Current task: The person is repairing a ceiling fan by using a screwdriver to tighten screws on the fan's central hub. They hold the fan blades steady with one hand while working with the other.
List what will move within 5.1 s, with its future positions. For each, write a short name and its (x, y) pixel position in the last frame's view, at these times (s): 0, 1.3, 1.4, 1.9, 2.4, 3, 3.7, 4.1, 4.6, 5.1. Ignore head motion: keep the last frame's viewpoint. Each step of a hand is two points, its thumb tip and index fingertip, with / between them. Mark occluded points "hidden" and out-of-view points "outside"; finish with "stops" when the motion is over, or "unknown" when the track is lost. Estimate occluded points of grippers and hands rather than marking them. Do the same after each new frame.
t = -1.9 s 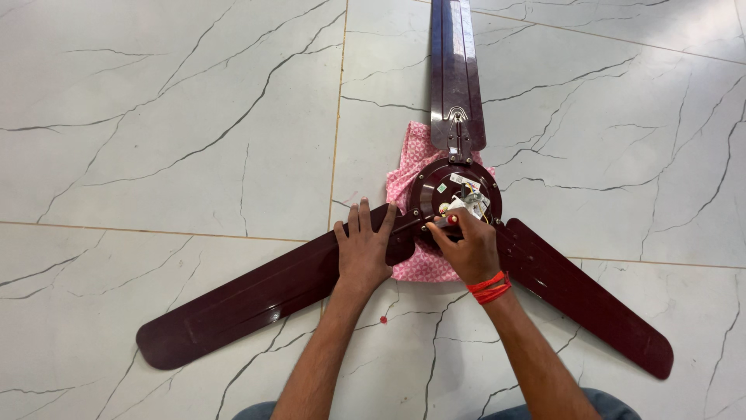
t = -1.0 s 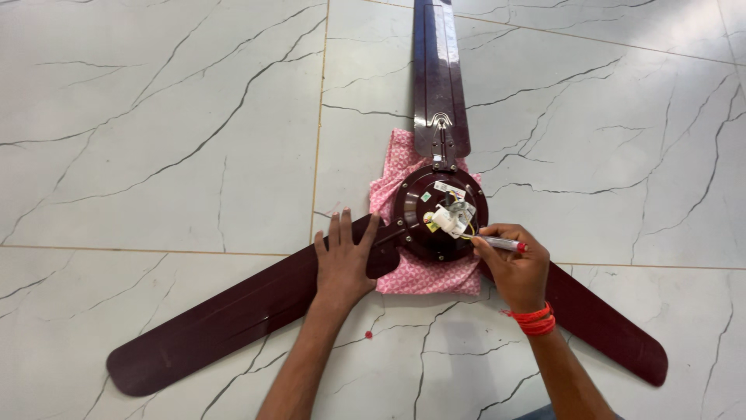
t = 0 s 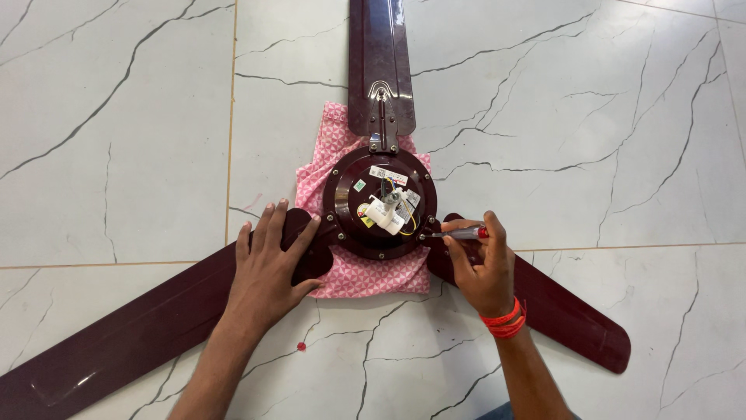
clear screwdriver with red cap: (459, 233) (376, 255) (372, 268) (352, 282) (477, 232) (454, 237) (440, 241) (440, 232) stops
left hand: (323, 287)/(319, 217) (324, 285)/(317, 219) (321, 285)/(315, 219) (319, 287)/(313, 220) (324, 288)/(318, 221) (327, 286)/(318, 219) (386, 278)/(360, 235) (384, 272)/(363, 227) stops
right hand: (450, 237)/(484, 204) (388, 278)/(407, 252) (383, 276)/(393, 263) (355, 297)/(363, 291) (478, 234)/(506, 203) (456, 237)/(474, 214) (450, 240)/(447, 228) (441, 234)/(447, 221) (440, 231)/(449, 219) (446, 228)/(449, 208)

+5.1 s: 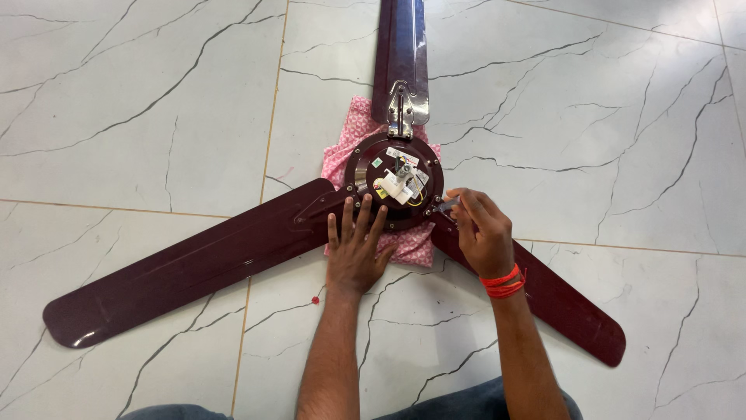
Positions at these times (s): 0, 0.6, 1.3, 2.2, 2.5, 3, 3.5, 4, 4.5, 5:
clear screwdriver with red cap: (449, 204) (454, 205) (450, 204) (462, 212) (462, 212) (481, 197) (466, 201) (462, 202) (454, 202) (458, 197)
right hand: (454, 204)/(458, 186) (443, 201)/(464, 192) (449, 207)/(457, 184) (447, 205)/(471, 208) (448, 205)/(470, 202) (474, 200)/(500, 176) (463, 207)/(492, 177) (468, 204)/(489, 176) (465, 203)/(468, 181) (465, 194)/(472, 183)

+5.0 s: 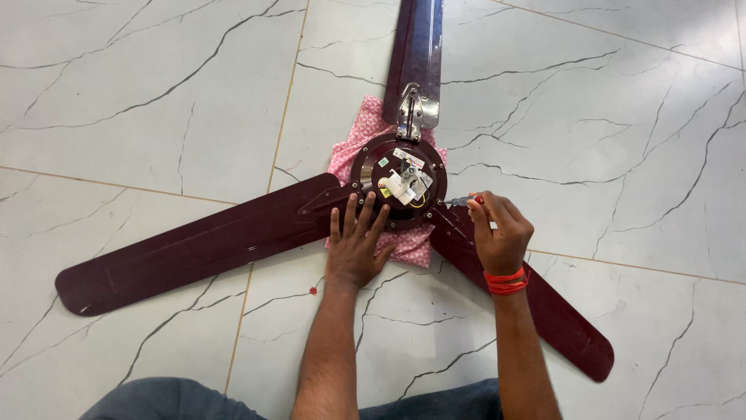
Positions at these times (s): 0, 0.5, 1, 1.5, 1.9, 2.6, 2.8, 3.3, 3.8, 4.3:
right hand: (470, 199)/(478, 188) (459, 189)/(463, 172) (459, 191)/(475, 176) (452, 191)/(473, 186) (464, 195)/(483, 181) (462, 191)/(484, 188) (461, 192)/(484, 190) (466, 196)/(477, 171) (463, 191)/(483, 185) (466, 200)/(479, 183)

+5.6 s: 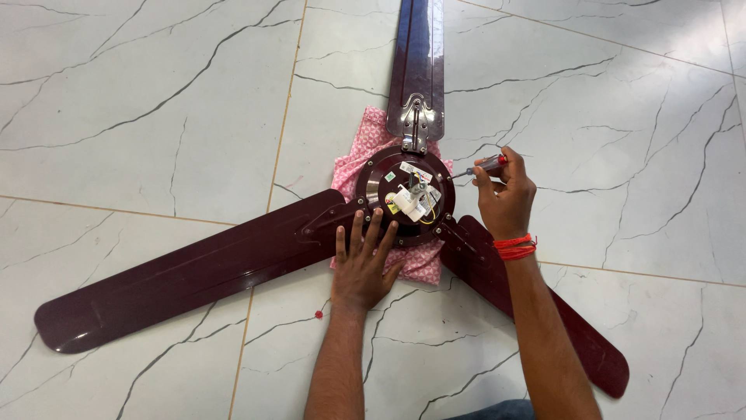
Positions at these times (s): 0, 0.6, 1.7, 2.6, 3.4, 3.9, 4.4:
clear screwdriver with red cap: (483, 166) (483, 161) (456, 132) (446, 131) (444, 130) (433, 137) hidden
right hand: (478, 168)/(497, 150) (474, 160)/(493, 145) (451, 133)/(466, 106) (450, 131)/(450, 103) (448, 105)/(467, 125) (443, 144)/(436, 137) (439, 134)/(431, 126)

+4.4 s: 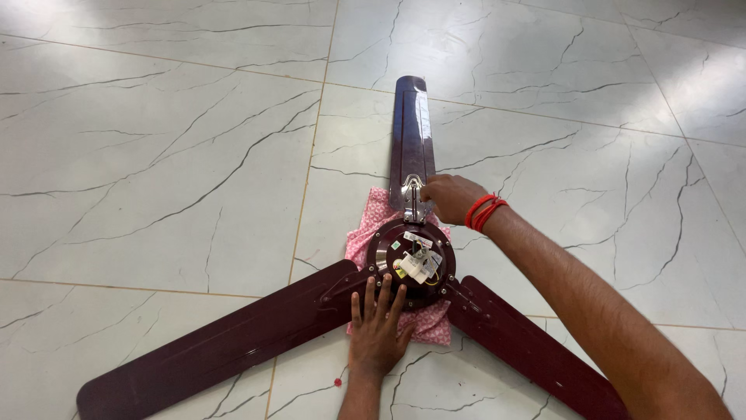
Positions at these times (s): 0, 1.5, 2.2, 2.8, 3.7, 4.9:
right hand: (433, 208)/(425, 202) (426, 209)/(432, 206) (426, 208)/(429, 206) (418, 208)/(421, 208) (415, 209)/(418, 208) (421, 225)/(423, 216)

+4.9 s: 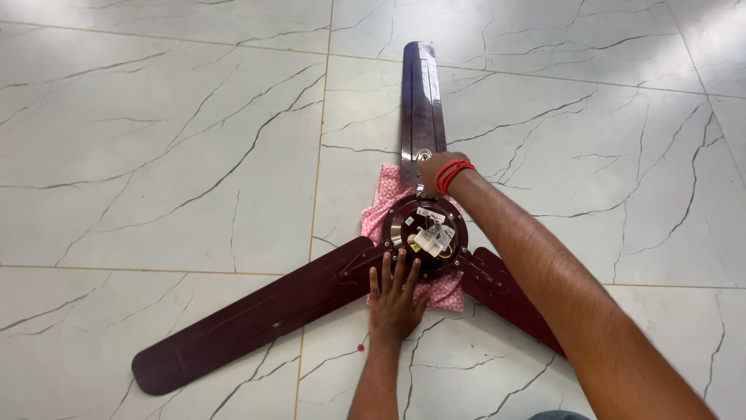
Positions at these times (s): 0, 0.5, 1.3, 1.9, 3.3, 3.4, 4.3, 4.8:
clear screwdriver with red cap: hidden hidden hidden hidden hidden hidden (491, 224) (488, 244)
right hand: (435, 192)/(437, 183) (437, 190)/(439, 187) (427, 187)/(431, 185) (429, 191)/(433, 179) (435, 189)/(438, 192) (431, 188)/(434, 186) (489, 230)/(492, 219) (495, 251)/(509, 237)

